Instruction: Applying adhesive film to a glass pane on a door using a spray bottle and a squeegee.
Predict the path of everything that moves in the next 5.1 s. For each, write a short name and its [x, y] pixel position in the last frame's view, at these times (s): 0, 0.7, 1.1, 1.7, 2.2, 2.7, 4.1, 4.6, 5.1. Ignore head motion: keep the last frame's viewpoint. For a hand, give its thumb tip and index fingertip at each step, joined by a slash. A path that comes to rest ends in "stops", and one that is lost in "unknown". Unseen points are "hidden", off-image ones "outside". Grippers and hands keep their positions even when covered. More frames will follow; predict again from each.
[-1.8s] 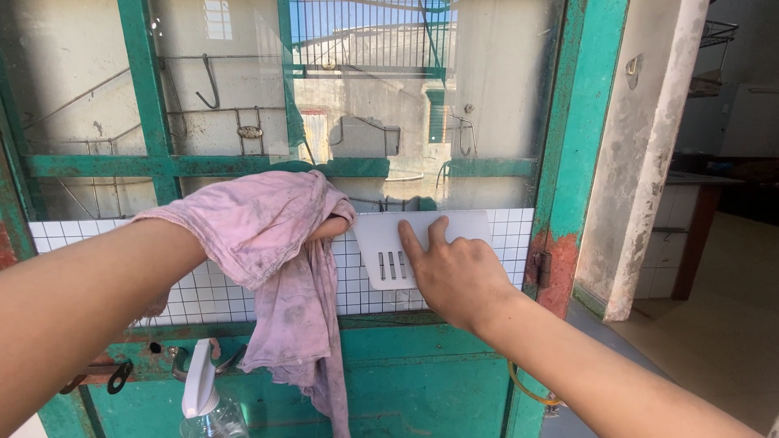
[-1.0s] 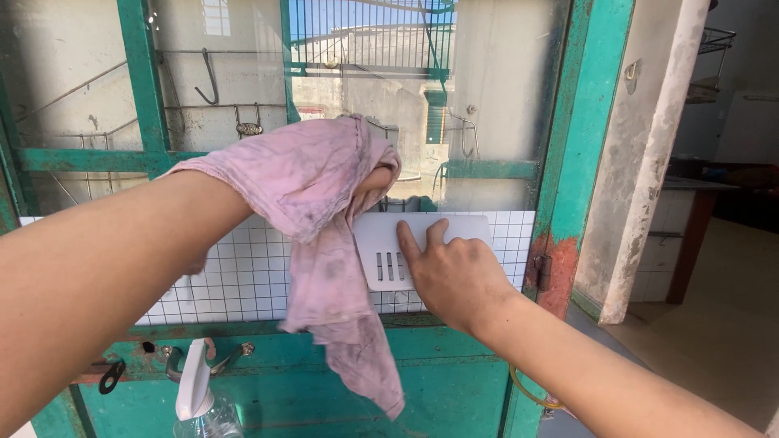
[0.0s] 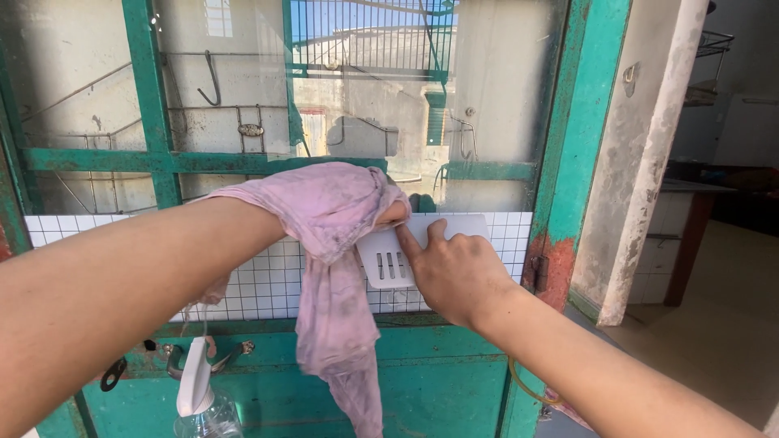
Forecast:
pink cloth rag: [331, 249] [293, 242] [287, 220] [288, 218] [285, 217] [325, 249] [289, 250] [245, 338] [309, 338]
white slotted plastic squeegee: [414, 248] [413, 247] [413, 248] [410, 244] [408, 243] [409, 247] [401, 249] [415, 362] [410, 336]
amber-handled scissors: [523, 377] [524, 377] [524, 377] [524, 370] [523, 364] [525, 369] [522, 370] [543, 364] [562, 359]
left hand: [375, 197]/[365, 209] [318, 185]/[309, 194] [308, 164]/[302, 172] [309, 166]/[306, 171] [309, 166]/[308, 171] [364, 204]/[364, 207] [328, 208]/[331, 210] [275, 325]/[282, 295] [357, 304]/[377, 266]
right hand: [429, 259]/[409, 232] [431, 259]/[408, 230] [430, 260]/[404, 230] [429, 254]/[407, 228] [426, 253]/[403, 226] [426, 253]/[404, 228] [420, 250]/[405, 229] [454, 364]/[458, 365] [443, 344]/[406, 285]

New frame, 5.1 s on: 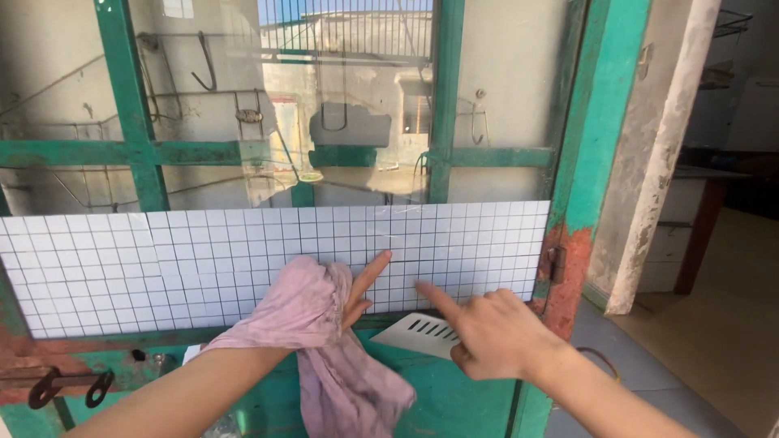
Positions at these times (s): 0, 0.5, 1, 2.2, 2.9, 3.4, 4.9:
pink cloth rag: [319, 341] [309, 326] [305, 311] [293, 282] [287, 286] stops
white slotted plastic squeegee: [428, 337] [435, 322] [432, 324] [478, 247] [409, 215] [443, 214] [411, 204]
amber-handled scissors: [596, 360] [562, 318] hidden [538, 342] [455, 322] [484, 321] [453, 316]
left hand: [368, 303]/[389, 263] [377, 304]/[391, 264] [375, 302]/[354, 281] [330, 251]/[323, 217] [329, 248]/[321, 213] [327, 248]/[324, 220] [318, 260]/[323, 223]
right hand: [464, 345]/[422, 283] [461, 315]/[420, 249] [466, 316]/[421, 251] [492, 254]/[498, 244] [419, 221]/[436, 219] [455, 219]/[461, 203] [424, 209]/[437, 201]

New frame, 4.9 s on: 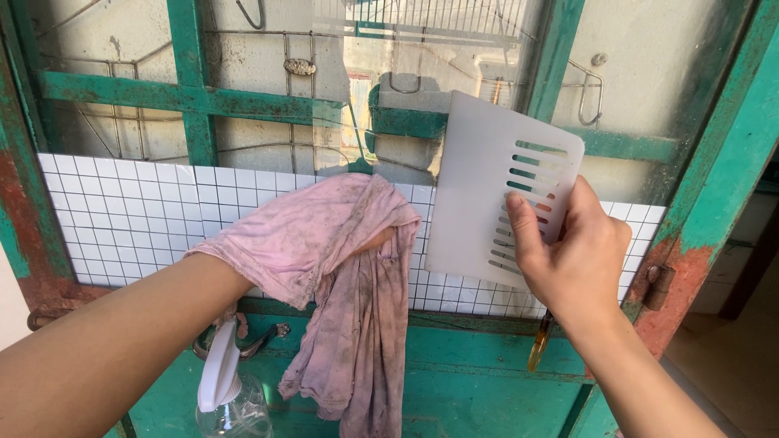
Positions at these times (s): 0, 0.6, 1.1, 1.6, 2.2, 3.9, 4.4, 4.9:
pink cloth rag: [335, 274] [347, 278] [350, 273] [391, 289] [361, 265] [355, 280] [392, 310] [385, 312]
white slotted plastic squeegee: [500, 192] [502, 190] [553, 211] [552, 216] [554, 218] [594, 281] [574, 375] [566, 373]
amber-handled scissors: [540, 341] [540, 336] [620, 345] [627, 347] [636, 351] hidden hidden hidden
left hand: [375, 245]/[383, 203] [375, 251]/[398, 222] [383, 242]/[390, 211] [430, 249]/[439, 241] [386, 221]/[392, 216] [414, 258]/[400, 240] [466, 300]/[477, 245] [464, 304]/[472, 249]
right hand: [518, 200]/[535, 192] [514, 197]/[533, 193] [575, 215]/[580, 193] [575, 221]/[581, 201] [577, 222]/[580, 202] [620, 302]/[615, 299] [575, 368]/[585, 244] [565, 363]/[573, 247]

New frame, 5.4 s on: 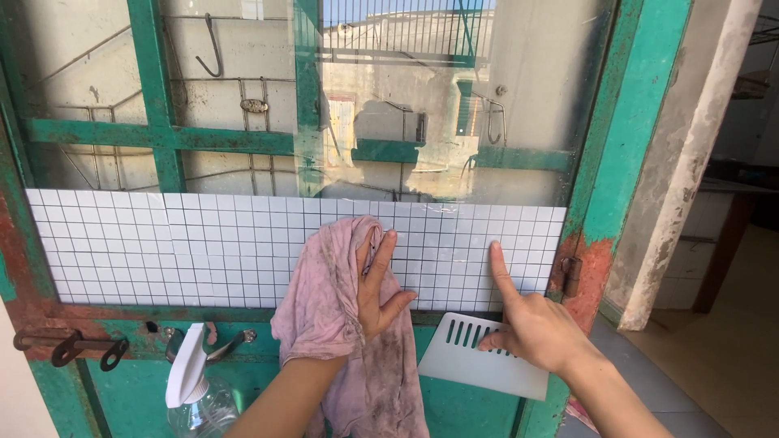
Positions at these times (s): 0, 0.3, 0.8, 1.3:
white slotted plastic squeegee: [484, 355] [481, 355] [473, 376] [486, 379]
left hand: [413, 292]/[394, 237] [413, 291]/[393, 237] [401, 299]/[392, 254] [389, 291]/[390, 245]
right hand: [481, 348]/[493, 244] [477, 348]/[492, 243] [469, 361]/[457, 261] [483, 367]/[457, 261]

